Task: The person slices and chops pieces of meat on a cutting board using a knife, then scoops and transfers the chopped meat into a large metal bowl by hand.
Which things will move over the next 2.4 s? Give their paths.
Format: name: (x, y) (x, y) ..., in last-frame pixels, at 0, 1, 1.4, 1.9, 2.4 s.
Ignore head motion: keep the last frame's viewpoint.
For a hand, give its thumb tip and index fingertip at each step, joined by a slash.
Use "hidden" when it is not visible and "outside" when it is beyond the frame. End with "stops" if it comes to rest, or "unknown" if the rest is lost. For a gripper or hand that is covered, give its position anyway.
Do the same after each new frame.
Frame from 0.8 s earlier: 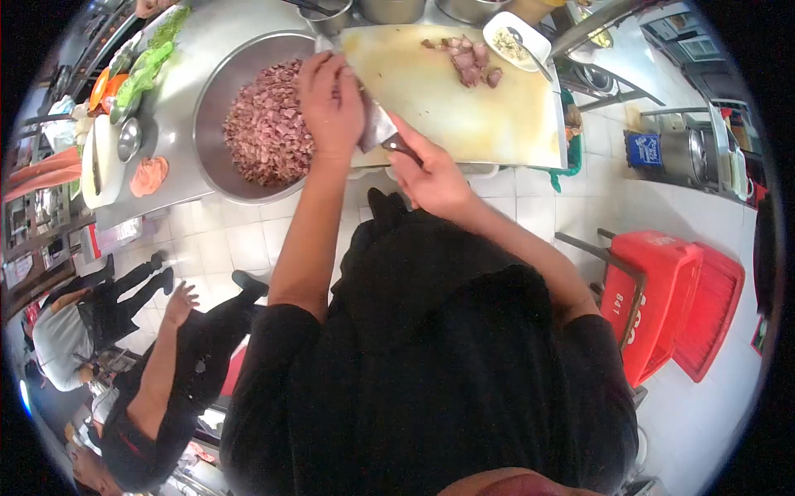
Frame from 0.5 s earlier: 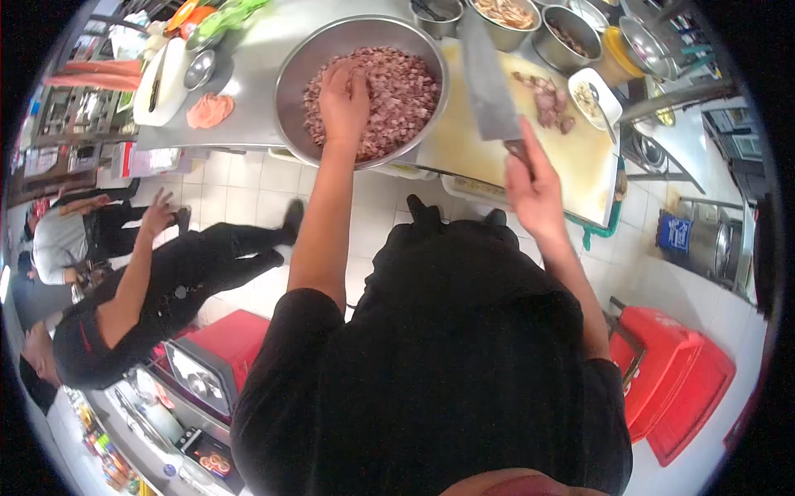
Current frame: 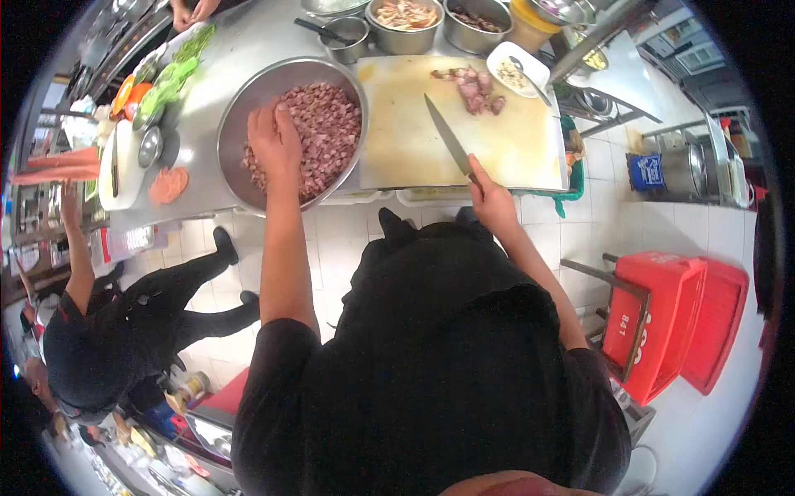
large knife with dark handle: (451, 140) (511, 151) (515, 145) stops
left hand: (283, 106)/(279, 99) (462, 112)/(459, 100) (479, 100)/(476, 85) (471, 100)/(465, 86) (481, 110)/(476, 94)
right hand: (474, 188)/(473, 156) (513, 198)/(523, 176) (521, 192)/(528, 170) (523, 185)/(530, 163) (521, 183)/(527, 163)

